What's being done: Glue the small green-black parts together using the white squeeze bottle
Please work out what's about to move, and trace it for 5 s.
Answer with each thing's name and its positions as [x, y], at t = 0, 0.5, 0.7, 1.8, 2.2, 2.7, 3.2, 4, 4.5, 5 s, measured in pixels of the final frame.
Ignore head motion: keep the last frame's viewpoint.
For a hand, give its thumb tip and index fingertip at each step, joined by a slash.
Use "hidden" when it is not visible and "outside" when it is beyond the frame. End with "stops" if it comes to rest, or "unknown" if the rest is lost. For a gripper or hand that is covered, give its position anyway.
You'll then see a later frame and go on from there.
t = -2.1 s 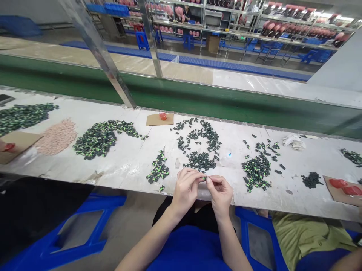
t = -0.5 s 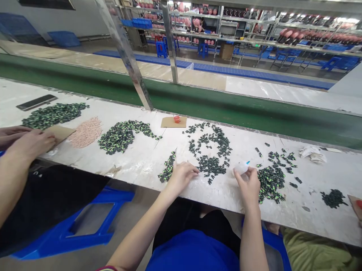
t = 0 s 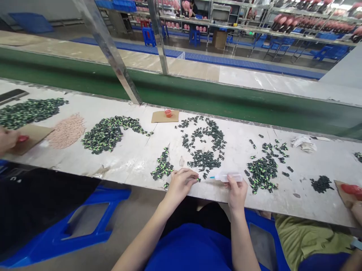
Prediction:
white squeeze bottle with blue tip: [228, 178] [219, 176] [218, 176] [218, 177] [224, 179] [232, 165] [230, 161] stops
small green-black part: [199, 180] [199, 179] [200, 179] [199, 179] [199, 179] [199, 179] [199, 177] [203, 179] [203, 181] [205, 186]
left hand: [195, 180]/[198, 178] [196, 179]/[196, 179] [196, 179]/[196, 179] [196, 180]/[196, 179] [196, 180]/[196, 179] [196, 180]/[197, 179] [196, 178]/[198, 178] [199, 179]/[202, 177] [200, 180]/[205, 181] [198, 183]/[206, 186]
right hand: [228, 173]/[227, 178] [217, 173]/[216, 177] [216, 174]/[216, 177] [217, 173]/[217, 180] [225, 174]/[223, 179] [225, 166]/[237, 164] [206, 178]/[209, 177] [206, 179]/[202, 178] [206, 183]/[200, 180] [206, 189]/[204, 191]

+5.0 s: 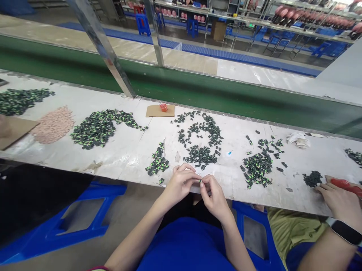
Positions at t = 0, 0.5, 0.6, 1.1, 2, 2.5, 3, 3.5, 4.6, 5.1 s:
white squeeze bottle with blue tip: [227, 156] [227, 156] [227, 156] [227, 156] [227, 158] [232, 165] [227, 173] [214, 174] stops
left hand: [194, 178]/[202, 181] [198, 178]/[204, 180] [198, 178]/[204, 180] [195, 181]/[202, 185] [169, 161]/[169, 164] [165, 160]/[169, 167] [191, 173]/[192, 172] [192, 175]/[196, 169] [192, 175]/[194, 171] [193, 175]/[194, 172]
right hand: [202, 183]/[200, 186] [203, 185]/[201, 186] [203, 185]/[201, 186] [202, 185]/[202, 189] [219, 159]/[227, 155] [228, 167]/[230, 166] [228, 167]/[226, 174] [213, 170]/[214, 178] [213, 169]/[215, 179] [213, 169]/[216, 180]

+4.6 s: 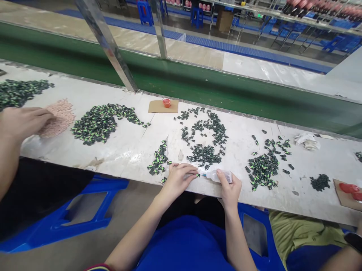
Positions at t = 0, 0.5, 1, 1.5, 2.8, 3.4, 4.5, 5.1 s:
white squeeze bottle with blue tip: [219, 176] [219, 176] [240, 163] [241, 165] [241, 165] [241, 165] [240, 166] [233, 174]
left hand: [196, 175]/[198, 171] [196, 175]/[198, 172] [196, 176]/[198, 173] [193, 173]/[197, 173] [195, 173]/[202, 174] [198, 175]/[206, 177] [166, 179]/[167, 177] [192, 176]/[195, 166]
right hand: [218, 170]/[219, 181] [217, 171]/[220, 182] [234, 167]/[245, 166] [209, 172]/[211, 169] [201, 175]/[202, 174] [205, 179]/[205, 176] [232, 168]/[242, 163] [230, 172]/[229, 172]

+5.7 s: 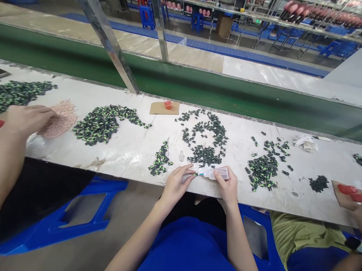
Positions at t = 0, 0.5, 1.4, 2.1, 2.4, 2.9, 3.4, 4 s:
white squeeze bottle with blue tip: [215, 173] [215, 173] [216, 173] [244, 168] [242, 166] stops
left hand: [193, 175]/[194, 165] [193, 175]/[194, 166] [192, 175]/[193, 166] [193, 175]/[194, 168] [194, 176]/[195, 173] [193, 175]/[196, 175] [193, 174]/[198, 172] [197, 174]/[202, 174]
right hand: [215, 170]/[217, 175] [215, 170]/[217, 175] [215, 170]/[218, 175] [235, 170]/[248, 172] [233, 170]/[246, 171] [215, 168]/[211, 168] [215, 170]/[210, 167] [205, 175]/[200, 175]

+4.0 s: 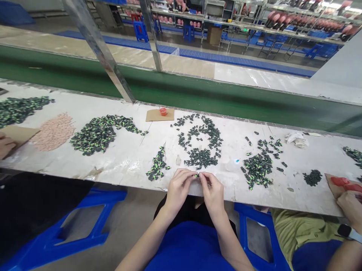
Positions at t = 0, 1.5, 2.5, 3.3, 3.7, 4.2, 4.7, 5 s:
white squeeze bottle with blue tip: [235, 163] [235, 163] [239, 168] [210, 172] [207, 172] stops
small green-black part: [197, 175] [221, 182] hidden hidden hidden hidden hidden hidden
left hand: [193, 176]/[198, 175] [194, 176]/[199, 167] [173, 165]/[177, 168] [188, 177]/[189, 173] stops
right hand: [202, 176]/[197, 177] [225, 182]/[225, 181] [234, 170]/[239, 167] [209, 168]/[209, 172] [206, 168]/[205, 171] stops

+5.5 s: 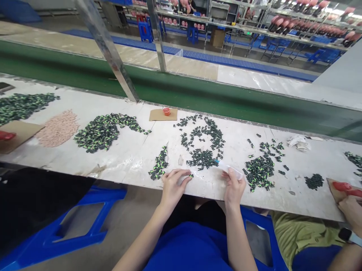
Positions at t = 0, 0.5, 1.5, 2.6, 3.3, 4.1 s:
white squeeze bottle with blue tip: [231, 172] [235, 167] [236, 164] [236, 164] [236, 164] [239, 168]
small green-black part: [192, 175] [191, 176] [190, 172] [203, 176] [215, 184] hidden
left hand: [189, 177]/[190, 174] [188, 177]/[190, 177] [187, 174]/[191, 170] [196, 175]/[205, 176] [209, 183]/[212, 171] [158, 168]/[169, 167]
right hand: [228, 168]/[230, 169] [226, 168]/[242, 165] [200, 169]/[197, 171] [204, 178]/[202, 178] [218, 183]/[218, 181] [228, 167]/[234, 163]

